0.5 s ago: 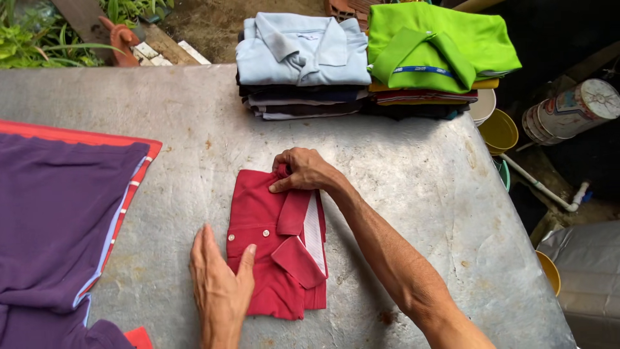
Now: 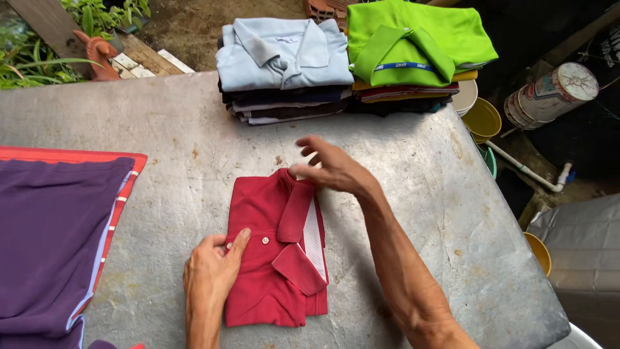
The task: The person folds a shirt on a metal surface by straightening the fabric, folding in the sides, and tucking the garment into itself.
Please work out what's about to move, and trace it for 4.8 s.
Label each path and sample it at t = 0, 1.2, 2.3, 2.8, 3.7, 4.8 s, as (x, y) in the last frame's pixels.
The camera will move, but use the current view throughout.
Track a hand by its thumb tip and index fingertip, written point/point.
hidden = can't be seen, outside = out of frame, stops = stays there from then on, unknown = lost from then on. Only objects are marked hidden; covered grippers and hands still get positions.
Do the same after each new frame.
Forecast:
red polo shirt: (276, 250) (283, 192) outside (282, 49) (293, 48) (291, 58)
left hand: (247, 233)/(230, 243) (273, 202)/(244, 174) outside (253, 57)/(199, 47) (308, 63)/(294, 36) (306, 111)/(295, 41)
right hand: (292, 170)/(296, 147) (379, 163)/(334, 148) (343, 1)/outside (328, 71)/(340, 37) (304, 90)/(304, 54) (312, 102)/(325, 44)

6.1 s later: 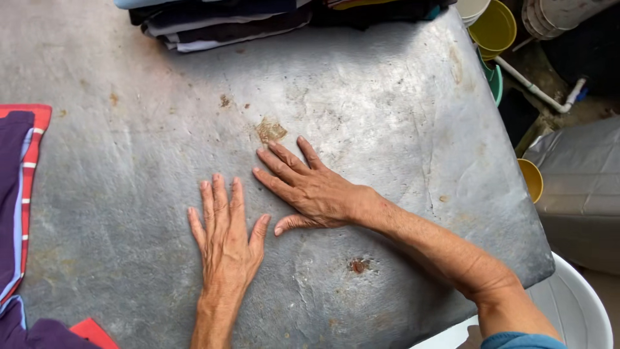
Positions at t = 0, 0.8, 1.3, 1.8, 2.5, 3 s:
purple shirt: (10, 228) (10, 228) (10, 228) (10, 228) (10, 228) outside
left hand: (267, 219)/(236, 181) (272, 246)/(247, 210) (198, 287)/(157, 270) (174, 296)/(125, 281) (49, 269)/outside (42, 276)/outside
right hand: (276, 235)/(254, 170) (273, 288)/(251, 222) (241, 306)/(207, 248) (181, 280)/(150, 225) (31, 153)/outside (15, 112)/(1, 109)

